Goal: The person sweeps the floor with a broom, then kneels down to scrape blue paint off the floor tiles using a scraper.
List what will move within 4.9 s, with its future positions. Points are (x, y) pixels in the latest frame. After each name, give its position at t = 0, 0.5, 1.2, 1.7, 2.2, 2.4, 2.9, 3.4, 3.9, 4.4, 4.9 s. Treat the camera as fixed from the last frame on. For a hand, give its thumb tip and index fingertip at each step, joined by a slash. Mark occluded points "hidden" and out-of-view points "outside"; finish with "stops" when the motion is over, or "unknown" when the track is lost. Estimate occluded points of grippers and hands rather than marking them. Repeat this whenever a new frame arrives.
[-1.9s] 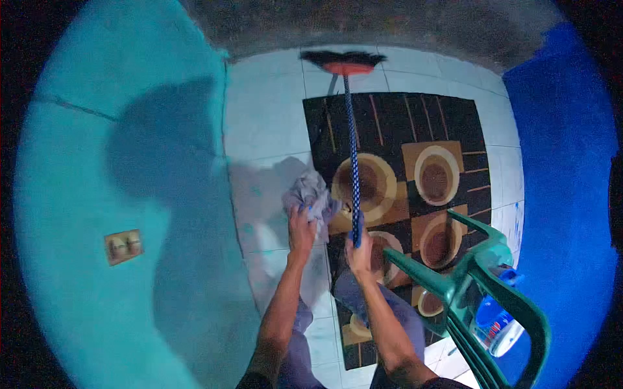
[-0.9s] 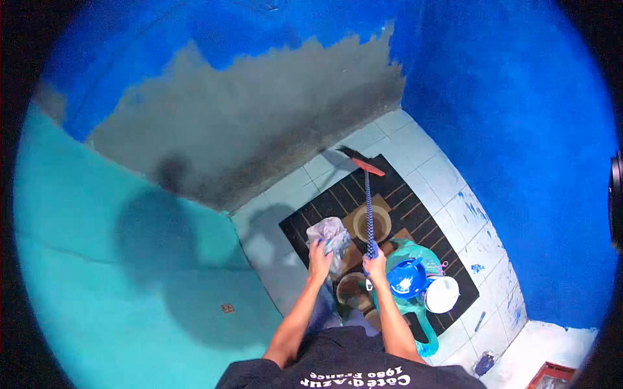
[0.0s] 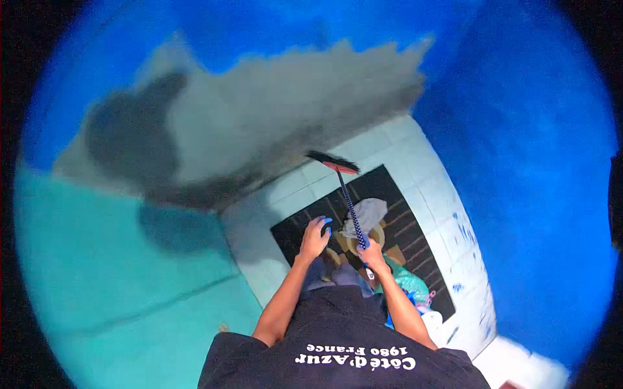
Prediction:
red broom with blue patterned handle: (349, 201) (273, 232) (237, 242) (235, 226) (251, 229) (256, 237) (251, 217) (257, 223) (257, 225) (258, 221) (272, 194)
left hand: (328, 228)/(327, 217) (276, 281)/(267, 276) (237, 287)/(232, 282) (258, 256)/(253, 258) (273, 240)/(265, 242) (285, 231)/(277, 233) (289, 212)/(283, 217) (283, 205)/(276, 211) (287, 205)/(280, 210) (293, 205)/(286, 210) (294, 206)/(287, 212)
right hand: (358, 245)/(362, 242) (300, 251)/(301, 243) (267, 251)/(266, 247) (264, 216)/(260, 216) (285, 207)/(281, 203) (292, 198)/(286, 194) (285, 194)/(279, 192) (291, 193)/(285, 192) (284, 199)/(281, 197) (287, 192)/(285, 189) (300, 160)/(297, 158)

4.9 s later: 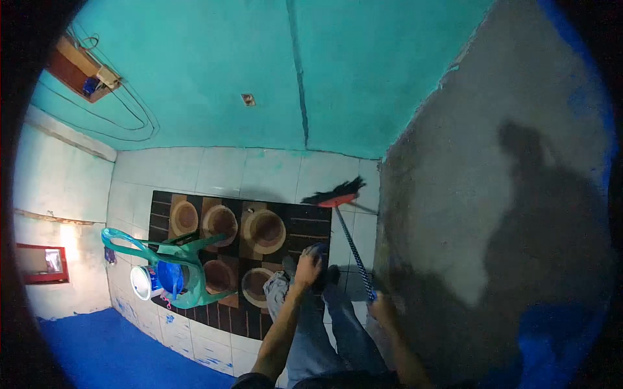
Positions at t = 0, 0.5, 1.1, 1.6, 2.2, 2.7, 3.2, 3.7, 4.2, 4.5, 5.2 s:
red broom with blue patterned handle: (349, 240) (324, 239) (327, 301) (317, 278) (358, 295) (352, 306) (355, 309) (370, 269) (371, 210) (371, 215) (344, 185)
left hand: (320, 256)/(318, 244) (310, 273)/(309, 262) (292, 327)/(293, 315) (275, 349)/(274, 339) (310, 357)/(312, 348) (315, 352)/(315, 341) (314, 347)/(315, 338) (319, 329)/(320, 316) (329, 271)/(328, 257) (319, 244)/(318, 229) (305, 214)/(302, 197)
right hand: (365, 298)/(370, 294) (352, 305)/(359, 297) (347, 356)/(356, 348) (331, 334)/(336, 334) (361, 344)/(366, 340) (349, 352)/(353, 347) (351, 351)/(355, 350) (370, 314)/(376, 311) (386, 269)/(394, 267) (377, 258)/(382, 253) (378, 218)/(386, 214)

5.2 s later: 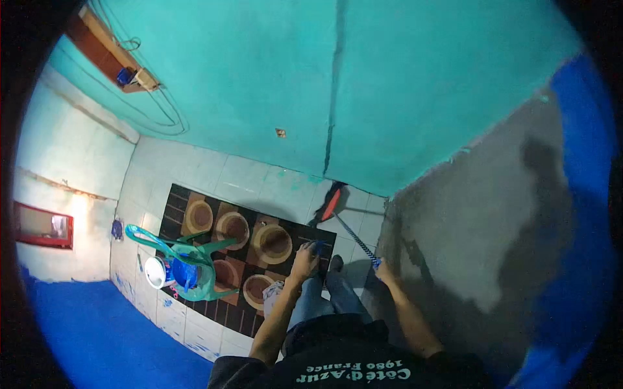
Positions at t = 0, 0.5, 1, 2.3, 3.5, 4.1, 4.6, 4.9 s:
red broom with blue patterned handle: (350, 231) (337, 217) (299, 193) (287, 174) (308, 181) (338, 189) (327, 183) (317, 185)
left hand: (317, 255)/(317, 242) (309, 250)/(307, 237) (305, 233)/(303, 221) (313, 216)/(305, 207) (320, 209)/(314, 200) (332, 215)/(324, 205) (347, 204)/(343, 194) (342, 211)/(337, 202)
right hand: (372, 263)/(379, 260) (368, 247)/(373, 244) (336, 218)/(341, 217) (327, 186)/(332, 186) (349, 194)/(350, 191) (376, 205)/(379, 202) (375, 199)/(373, 194) (358, 205)/(358, 201)

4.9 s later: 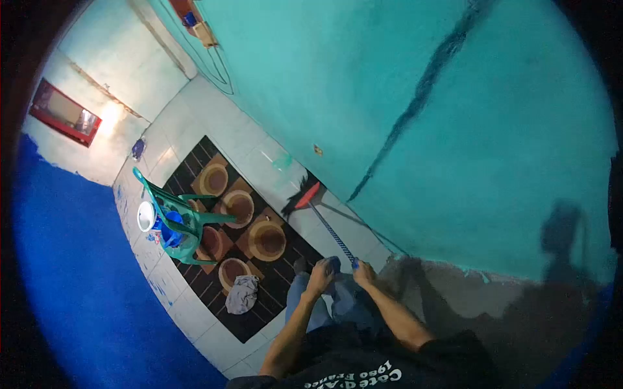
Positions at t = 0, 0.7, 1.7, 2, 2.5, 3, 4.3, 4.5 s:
red broom with blue patterned handle: (326, 225) (305, 204) (272, 175) (261, 154) (272, 166) (257, 147) (223, 125) (229, 134)
left hand: (333, 269)/(333, 257) (308, 253)/(305, 241) (271, 209)/(267, 202) (266, 204)/(262, 197) (263, 184)/(259, 177) (248, 164)/(246, 158) (214, 149)/(213, 145) (217, 143)/(217, 139)
right hand: (354, 265)/(357, 260) (330, 238)/(333, 236) (300, 201)/(306, 200) (285, 175)/(293, 175) (293, 186)/(299, 183) (280, 172)/(286, 169) (237, 146)/(245, 143) (242, 150)/(244, 147)

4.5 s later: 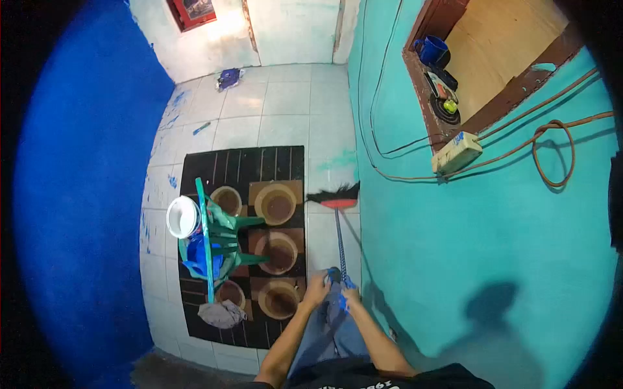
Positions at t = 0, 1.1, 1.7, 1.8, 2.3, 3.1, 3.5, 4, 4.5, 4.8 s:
red broom with blue patterned handle: (341, 240) (343, 192) (342, 162) (343, 172) (341, 153) (338, 159) (338, 114) (336, 108) (337, 115) (338, 89)
left hand: (330, 278)/(331, 268) (328, 229)/(327, 219) (323, 198)/(322, 190) (325, 198)/(325, 190) (327, 191)/(328, 183) (316, 174)/(319, 164) (327, 141)/(327, 130) (324, 114)/(325, 106) stops
right hand: (341, 279)/(344, 273) (346, 237)/(350, 232) (346, 210)/(350, 209) (344, 217)/(349, 212) (346, 194)/(347, 196) (341, 192)/(344, 190) (340, 141)/(344, 145) (332, 136)/(335, 139) (341, 145)/(346, 144) (342, 121)/(346, 118)

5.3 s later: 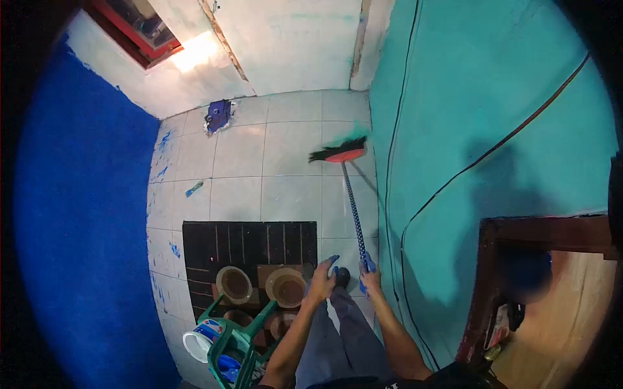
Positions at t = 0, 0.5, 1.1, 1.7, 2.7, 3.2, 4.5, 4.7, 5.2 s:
red broom with blue patterned handle: (352, 202) (344, 178) (378, 107) (362, 75) (362, 59) (362, 58) (355, 68) (355, 73) (351, 79)
left hand: (335, 270)/(335, 255) (325, 238)/(326, 222) (291, 147)/(293, 132) (314, 107)/(316, 97) (300, 88)/(304, 79) (318, 68)/(321, 61) (313, 79)/(315, 71) (312, 84)/(313, 76) (322, 96)/(324, 89)
right hand: (359, 263)/(363, 265) (359, 233)/(373, 225) (381, 137)/(386, 133) (391, 103)/(395, 102) (370, 91)/(375, 91) (385, 83)/(391, 82) (375, 98)/(382, 103) (372, 103)/(378, 107) (367, 115)/(372, 120)

